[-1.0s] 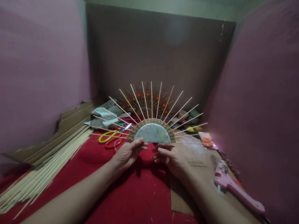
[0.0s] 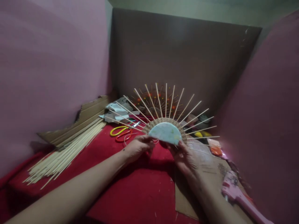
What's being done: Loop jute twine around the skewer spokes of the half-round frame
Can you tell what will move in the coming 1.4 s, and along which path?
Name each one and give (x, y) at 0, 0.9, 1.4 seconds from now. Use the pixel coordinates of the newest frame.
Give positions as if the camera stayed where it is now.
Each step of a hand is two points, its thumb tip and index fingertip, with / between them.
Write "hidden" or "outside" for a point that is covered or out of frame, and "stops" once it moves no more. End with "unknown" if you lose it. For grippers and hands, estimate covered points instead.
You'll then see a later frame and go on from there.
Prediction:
half-round frame with skewer spokes: (165, 125) (167, 125) (164, 131)
piece of jute twine: (128, 138) (133, 146) (120, 132)
left hand: (157, 145)/(157, 141) (132, 134)/(129, 134) (116, 117)/(115, 120)

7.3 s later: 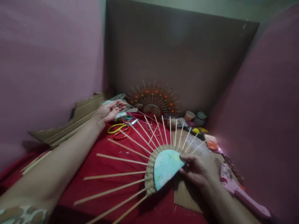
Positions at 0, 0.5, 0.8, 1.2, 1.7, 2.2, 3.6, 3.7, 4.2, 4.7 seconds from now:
half-round frame with skewer spokes: (161, 161) (159, 151) (153, 148) stops
piece of jute twine: (136, 112) (156, 97) (158, 102) (132, 118) (144, 133) (162, 116) (130, 136) (128, 137) (130, 142) (142, 143)
left hand: (117, 102)/(120, 101) (140, 81)/(146, 77) (148, 95)/(153, 89) (145, 114)/(147, 112) (144, 124)/(148, 119) (126, 109)/(127, 109) (117, 130)/(118, 133) (117, 129)/(118, 132) (124, 138)/(127, 138) (138, 144)/(141, 138)
right hand: (180, 157)/(179, 154) (176, 157)/(176, 153) (173, 159)/(169, 162) (185, 148)/(187, 153) (142, 138)/(143, 133) (195, 113)/(193, 107) (140, 140)/(137, 139) (136, 144)/(132, 144) (135, 150)/(131, 151) (148, 136)/(148, 143)

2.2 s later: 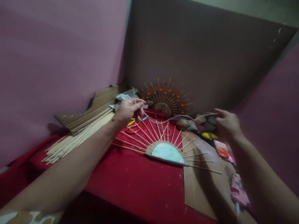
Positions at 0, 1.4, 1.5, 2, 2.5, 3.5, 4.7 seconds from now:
piece of jute twine: (178, 116) (143, 132) (141, 132) (143, 138) (157, 140) (145, 161) hidden
left hand: (144, 105)/(145, 105) (130, 124)/(131, 127) (130, 123)/(131, 126) (138, 134)/(141, 133) (152, 141)/(155, 135) (152, 137)/(153, 140) (126, 157)/(128, 159)
right hand: (212, 117)/(209, 111) (154, 138)/(150, 136) (150, 141)/(146, 140) (148, 147)/(143, 147) (165, 134)/(164, 142) (156, 144)/(156, 154) (142, 148)/(141, 150)

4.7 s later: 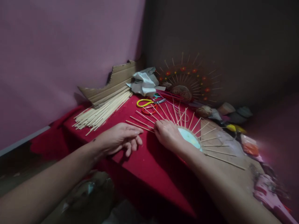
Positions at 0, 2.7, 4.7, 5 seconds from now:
half-round frame with skewer spokes: (186, 133) (182, 127) (181, 130) (181, 130)
pink hot glue gun: (271, 199) (178, 135) (171, 136) (171, 136)
left hand: (141, 134)/(143, 136) (146, 125)/(148, 128) (147, 125)/(148, 130) (147, 125)/(148, 131)
right hand: (157, 128)/(156, 130) (178, 147)/(173, 144) (169, 147)/(167, 140) unknown

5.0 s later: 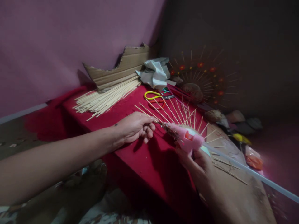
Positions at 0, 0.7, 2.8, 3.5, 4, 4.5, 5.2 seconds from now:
half-round frame with skewer spokes: (189, 132) (189, 133) (186, 131) (196, 134) (196, 135) (195, 134) (188, 131)
piece of jute twine: hidden hidden (186, 160) (186, 160) (186, 160) (191, 155) (161, 122)
pink hot glue gun: (186, 139) (187, 139) (216, 149) (266, 211) (279, 216) stops

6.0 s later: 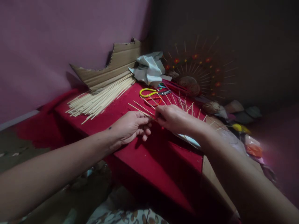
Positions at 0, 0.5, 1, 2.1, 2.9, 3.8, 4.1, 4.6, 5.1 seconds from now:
right hand: (159, 119)/(157, 120) (159, 116)/(158, 118) (157, 116)/(155, 117) (156, 116)/(154, 117) (159, 117)/(157, 120) (155, 119)/(152, 120) (154, 118)/(151, 119) (156, 118)/(152, 115) (160, 118)/(157, 116)

